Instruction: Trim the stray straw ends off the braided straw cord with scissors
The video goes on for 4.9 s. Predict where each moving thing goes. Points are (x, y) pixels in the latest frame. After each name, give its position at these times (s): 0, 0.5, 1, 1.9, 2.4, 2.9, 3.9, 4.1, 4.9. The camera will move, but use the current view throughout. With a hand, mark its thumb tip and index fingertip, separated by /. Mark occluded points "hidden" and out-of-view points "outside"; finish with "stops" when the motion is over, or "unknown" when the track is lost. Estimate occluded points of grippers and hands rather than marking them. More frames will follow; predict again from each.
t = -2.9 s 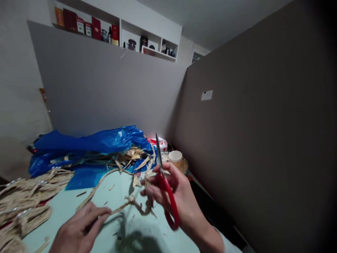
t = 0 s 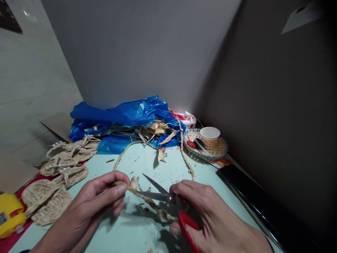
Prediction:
red-handled scissors: (175, 204) (172, 209) (171, 209) (172, 212) (170, 212) (184, 197) (169, 211) (169, 211) (169, 214)
braided straw cord: (147, 200) (143, 190) (141, 188) (137, 190) (136, 189) (146, 196) (141, 194) (142, 194) (144, 195)
left hand: (130, 183)/(130, 183) (130, 178)/(126, 173) (127, 181)/(123, 172) (130, 182)/(124, 178) (134, 185)/(127, 182) (137, 185)/(128, 181) (135, 183)/(127, 177) (136, 184)/(129, 180) (139, 186)/(132, 182)
right hand: (173, 223)/(177, 215) (167, 229)/(172, 216) (168, 227)/(171, 213) (176, 234)/(183, 230) (174, 229)/(180, 229) (179, 203)/(184, 212) (165, 237)/(172, 216) (166, 236)/(173, 218) (166, 234)/(174, 227)

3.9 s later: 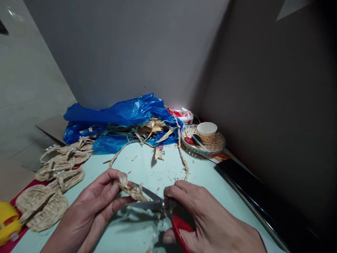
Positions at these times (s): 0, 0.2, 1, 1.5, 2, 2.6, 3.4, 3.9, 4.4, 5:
red-handled scissors: (166, 209) (167, 209) (167, 212) (168, 209) (168, 202) (163, 208) (163, 210) (167, 207) (170, 207) (164, 214)
braided straw cord: (137, 194) (137, 194) (140, 195) (144, 200) (145, 191) (129, 191) (133, 196) (140, 202) (141, 204) (138, 201)
right hand: (163, 235)/(169, 214) (164, 235)/(170, 216) (164, 233)/(172, 225) (170, 219)/(177, 225) (180, 217)/(180, 217) (176, 217)/(173, 219) (176, 217)/(171, 216) (178, 216)/(179, 221) (168, 226)/(180, 219) (163, 233)/(175, 230)

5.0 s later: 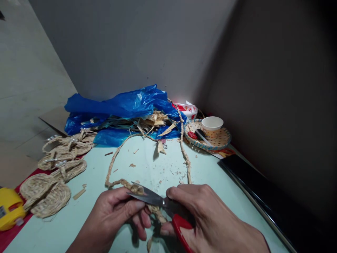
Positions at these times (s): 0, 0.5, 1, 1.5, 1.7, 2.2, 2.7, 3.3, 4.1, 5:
red-handled scissors: (167, 207) (166, 208) (166, 210) (164, 202) (170, 196) (178, 181) (178, 182) (171, 190) (171, 197) (171, 196)
braided straw cord: (140, 193) (135, 193) (132, 192) (141, 194) (144, 191) (149, 187) (148, 186) (141, 187) (139, 191) (132, 189)
left hand: (151, 196)/(151, 206) (148, 199)/(147, 212) (148, 198)/(146, 208) (150, 194)/(149, 197) (144, 187)/(142, 191) (135, 177)/(137, 182) (141, 184)/(132, 175) (136, 184)/(130, 173) (138, 191)/(130, 174) (140, 192)/(130, 173)
right hand: (165, 224)/(178, 223) (158, 234)/(178, 231) (157, 227)/(174, 232) (163, 227)/(164, 208) (175, 212)/(167, 201) (186, 189)/(178, 183) (189, 195)/(178, 182) (176, 210)/(174, 191) (181, 207)/(173, 196) (179, 198)/(174, 192)

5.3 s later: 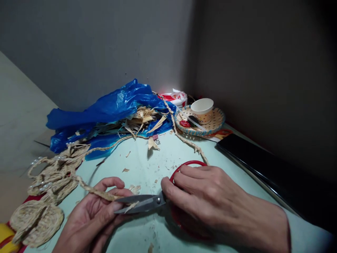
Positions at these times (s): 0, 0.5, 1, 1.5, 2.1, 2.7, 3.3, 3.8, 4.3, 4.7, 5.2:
red-handled scissors: (162, 201) (163, 202) (161, 195) (171, 181) (176, 175) (176, 175) (175, 179) (172, 176) (168, 191) stops
braided straw cord: (117, 198) (127, 202) (138, 205) (138, 191) (130, 188) (141, 193) (150, 196) (148, 197) (134, 195) (134, 197) (130, 198)
right hand: (172, 196)/(169, 197) (177, 194)/(172, 197) (175, 209)/(166, 203) (181, 190)/(176, 189) (180, 187)/(180, 184) (166, 200)/(170, 178) (162, 212)/(165, 177) (162, 201)/(165, 179) (182, 206)/(181, 200) stops

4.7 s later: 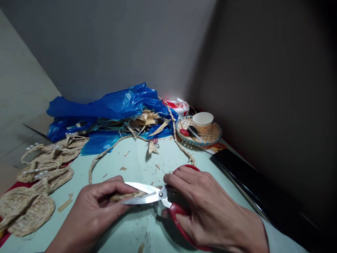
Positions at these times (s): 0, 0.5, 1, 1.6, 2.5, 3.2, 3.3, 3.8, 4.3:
red-handled scissors: (164, 195) (164, 195) (164, 193) (162, 196) (164, 197) (164, 197) (165, 195) (167, 179) (178, 178)
braided straw cord: (134, 195) (129, 196) (131, 191) (129, 196) (129, 197) (125, 200) (127, 199) (144, 191) (149, 186)
left hand: (135, 197)/(139, 200) (131, 197)/(136, 201) (136, 190)/(134, 194) (132, 197)/(134, 201) (137, 194)/(135, 199) (139, 196)/(134, 205) (140, 195)/(133, 205) (138, 195)/(141, 190) (135, 189)/(142, 196)
right hand: (175, 208)/(178, 204) (176, 206)/(176, 203) (175, 202)/(174, 202) (170, 203)/(166, 198) (179, 202)/(174, 206) (177, 201)/(174, 205) (179, 196)/(176, 204) (173, 196)/(166, 188) (168, 192)/(167, 177)

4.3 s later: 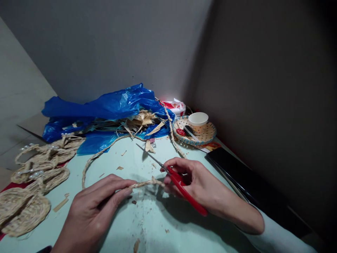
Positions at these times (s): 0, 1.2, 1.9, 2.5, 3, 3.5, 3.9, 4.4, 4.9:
red-handled scissors: (173, 176) (173, 172) (164, 181) (164, 186) (164, 187) (164, 187) (176, 170) (168, 180) (166, 175)
braided straw cord: (144, 183) (144, 186) (130, 181) (136, 184) (143, 180) (145, 181) (144, 187) (144, 191) (144, 192)
left hand: (131, 186)/(138, 193) (134, 187)/(133, 206) (126, 184)/(129, 193) (129, 189)/(134, 204) (131, 192)/(135, 205) (133, 191)/(135, 206) (133, 191)/(133, 194) (132, 195)/(133, 192) (138, 200)/(134, 200)
right hand: (163, 189)/(163, 175) (169, 178)/(166, 175) (173, 186)/(165, 178) (173, 181)/(166, 182) (173, 181)/(170, 184) (173, 180)/(169, 183) (169, 174)/(170, 174) (168, 190)/(164, 188) (180, 190)/(167, 179)

